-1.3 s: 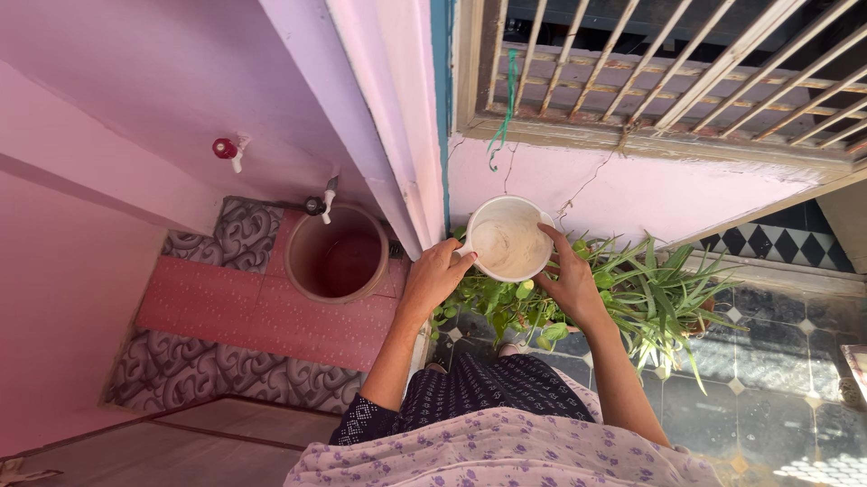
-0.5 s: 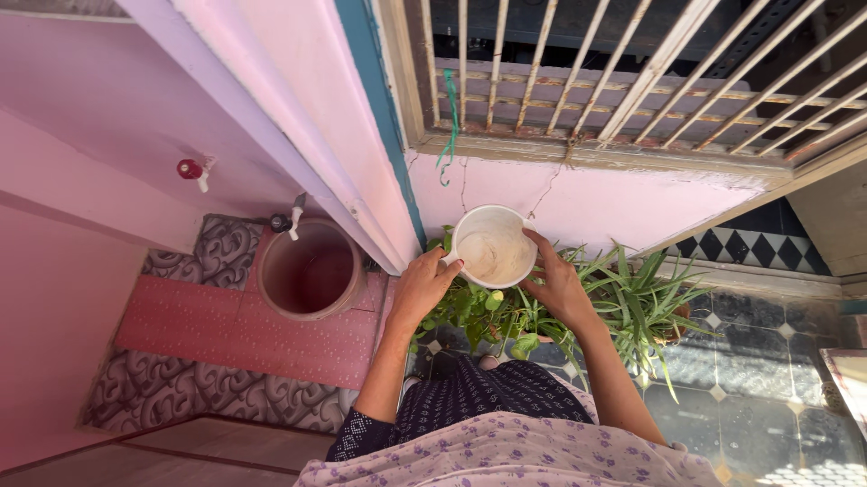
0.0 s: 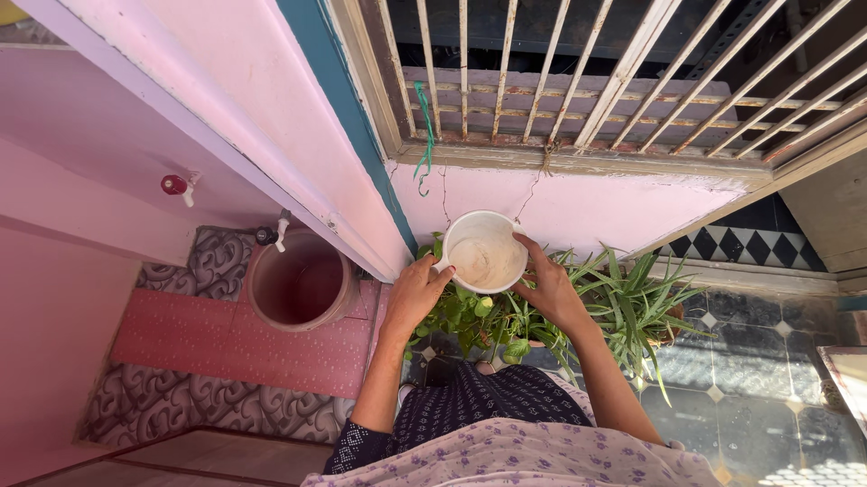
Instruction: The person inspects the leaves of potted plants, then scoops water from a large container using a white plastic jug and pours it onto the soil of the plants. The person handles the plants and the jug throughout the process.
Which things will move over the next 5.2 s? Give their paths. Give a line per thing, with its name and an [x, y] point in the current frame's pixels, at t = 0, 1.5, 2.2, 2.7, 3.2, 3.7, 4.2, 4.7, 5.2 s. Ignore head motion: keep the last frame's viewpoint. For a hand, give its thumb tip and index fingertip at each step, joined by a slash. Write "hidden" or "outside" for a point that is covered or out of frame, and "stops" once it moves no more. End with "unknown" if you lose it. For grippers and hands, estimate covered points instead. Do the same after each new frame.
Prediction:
white plastic jug: [484, 252] [342, 315] [289, 305] [282, 280] [269, 277] [246, 280] stops
left hand: [452, 268]/[437, 264] [336, 355]/[334, 350] [289, 339]/[294, 347] [285, 312]/[291, 330] [274, 306]/[277, 318] [242, 309]/[242, 314] [241, 305]/[230, 301] [231, 303]/[221, 299] [233, 304]/[224, 301]
right hand: [510, 285]/[517, 234] [371, 341]/[352, 326] [317, 318]/[302, 306] [310, 290]/[296, 279] [294, 291]/[291, 280] [267, 295]/[266, 284] [263, 291]/[263, 284] [259, 288]/[259, 280] [266, 290]/[266, 284]

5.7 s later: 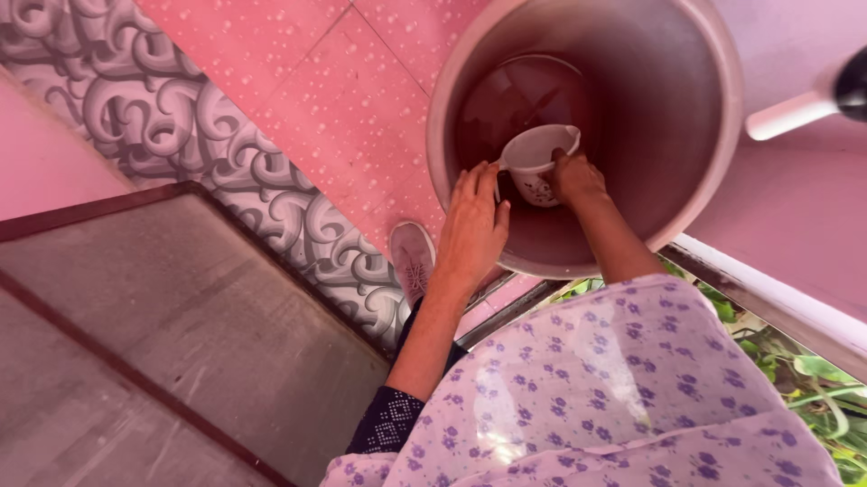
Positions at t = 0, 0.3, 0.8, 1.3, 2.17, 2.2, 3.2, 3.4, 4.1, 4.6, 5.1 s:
white plastic jug: [538, 162] [522, 145] [540, 124] [668, 237] hidden hidden hidden hidden hidden hidden hidden
left hand: [504, 203]/[492, 161] [503, 194]/[494, 156] [498, 202]/[490, 159] [650, 355]/[630, 259] unknown
right hand: [542, 176]/[556, 156] [523, 144]/[541, 123] [549, 155]/[554, 142] [706, 321]/[711, 303] unknown

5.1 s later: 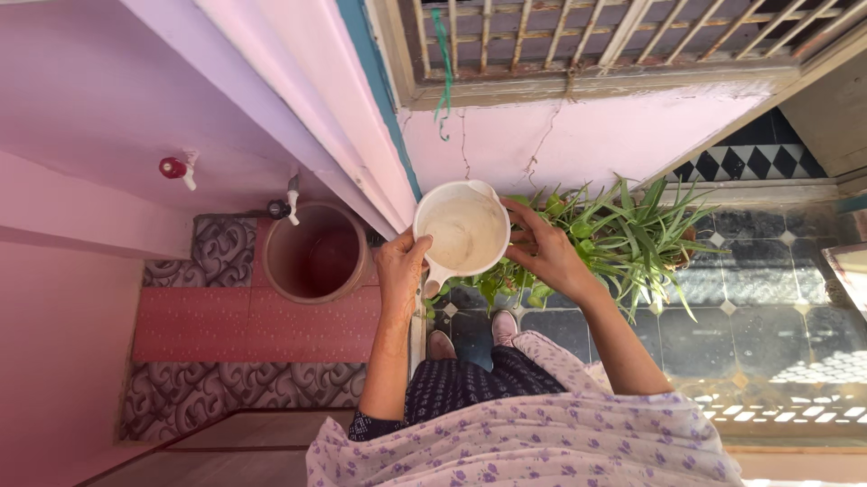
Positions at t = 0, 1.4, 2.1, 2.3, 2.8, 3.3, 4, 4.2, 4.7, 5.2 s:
white plastic jug: [461, 229] [491, 192] [489, 189] [489, 190] [490, 189] [493, 189] [494, 177] [502, 182] [532, 205] [556, 238]
left hand: [428, 237]/[428, 227] [457, 200]/[455, 193] [455, 195]/[457, 195] [456, 196]/[457, 198] [458, 196]/[459, 193] [461, 195]/[461, 196] [467, 199]/[470, 193] [482, 208]/[465, 189] [510, 232]/[517, 237] [497, 215]/[498, 229]
right hand: [505, 251]/[504, 198] [537, 213]/[537, 160] [532, 213]/[534, 162] [533, 214]/[536, 161] [534, 214]/[536, 161] [537, 214]/[541, 161] [512, 230]/[521, 193] [510, 229]/[526, 202] [546, 245]/[547, 235] [587, 261]/[585, 252]

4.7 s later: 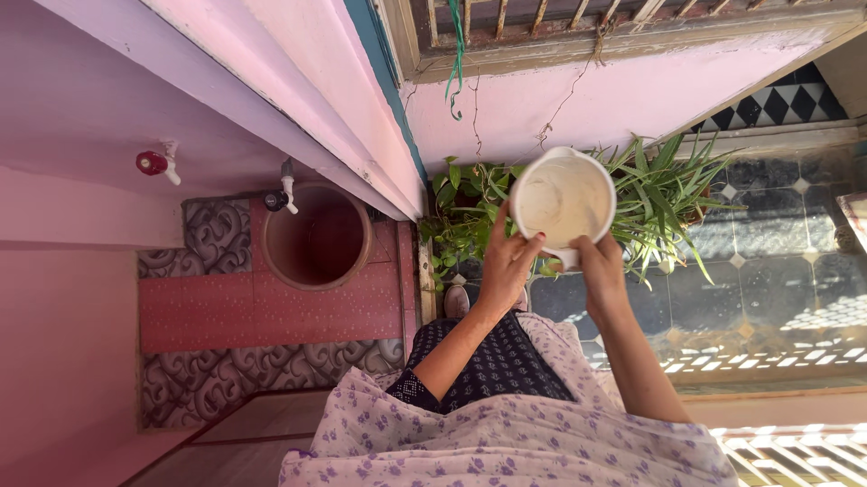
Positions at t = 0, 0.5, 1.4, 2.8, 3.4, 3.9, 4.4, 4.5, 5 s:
white plastic jug: [562, 200] [589, 234] [617, 213] [610, 198] [605, 191] [617, 190] [613, 184] [612, 185] [569, 192]
left hand: [539, 236]/[546, 238] [525, 221]/[525, 232] [570, 220]/[572, 212] [503, 214]/[507, 208] [392, 223]/[407, 220] [356, 248]/[366, 239] [333, 315]/[337, 299] [334, 317]/[338, 301] [397, 257]/[404, 250]
right hand: [578, 244]/[578, 230] [625, 263]/[621, 249] [695, 201]/[670, 219] [678, 187]/[657, 180] [670, 181]/[657, 178] [682, 181]/[667, 176] [677, 170]/[666, 172] [674, 173]/[664, 173] [618, 184]/[608, 186]

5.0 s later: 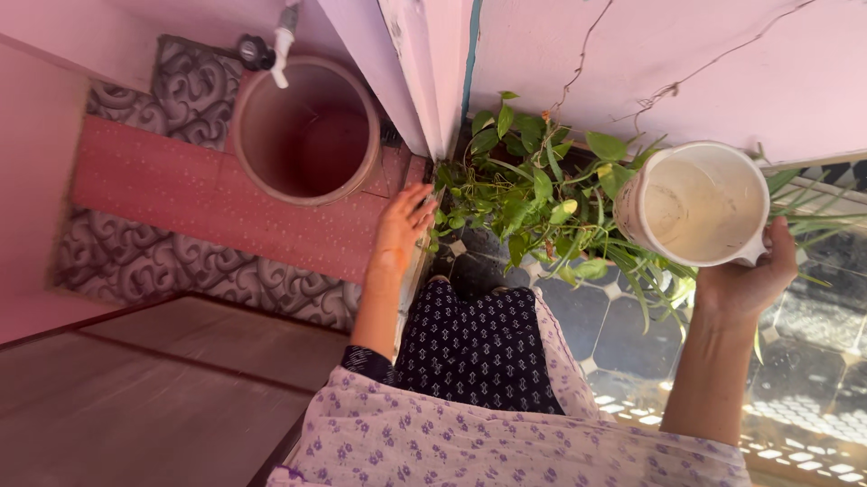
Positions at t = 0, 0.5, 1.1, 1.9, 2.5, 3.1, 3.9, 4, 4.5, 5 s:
white plastic jug: [695, 206] [639, 182] [631, 142] [653, 148] [655, 157] [639, 165] [625, 166] [621, 163] [606, 163] [597, 158]
left hand: [410, 190]/[422, 186] [497, 151]/[502, 143] [567, 171]/[571, 167] [573, 182]/[574, 177] [576, 187]/[578, 184] [577, 206]/[577, 205] [577, 223]/[579, 207] [577, 224]/[578, 207] [574, 225]/[578, 207] [564, 211]/[568, 192]
right hand: [786, 226]/[768, 223] [696, 195]/[684, 180] [672, 162]/[668, 139] [691, 159]/[683, 142] [698, 160]/[695, 150] [682, 168]/[683, 161] [667, 169]/[670, 169] [663, 168]/[665, 164] [648, 160]/[650, 158] [638, 161]/[637, 162]

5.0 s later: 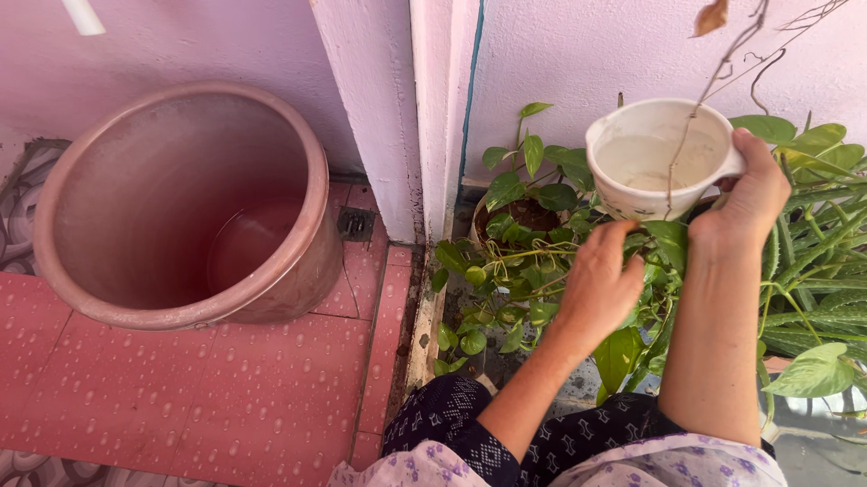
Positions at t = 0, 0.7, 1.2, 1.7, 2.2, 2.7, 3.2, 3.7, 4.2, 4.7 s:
white plastic jug: [660, 160] [573, 154] [518, 167] [494, 177] [513, 186] [537, 181] [520, 203] [489, 207] stops
left hand: [638, 257]/[629, 225] [602, 197]/[558, 169] [544, 196]/[497, 186] [509, 214]/[463, 197] [495, 211]/[465, 157] [505, 182]/[513, 219] [489, 185]/[472, 207] [466, 188]/[452, 204] [468, 186]/[462, 200] [475, 183]/[464, 206]
right hand: [745, 136]/[740, 140] [646, 137]/[633, 144] [746, 77]/[744, 70] [574, 189]/[531, 154] [547, 222]/[526, 206] [514, 221]/[516, 212] [577, 132]/[562, 126] [574, 173]/[565, 160] [552, 238]/[545, 207] [548, 225]/[565, 189]

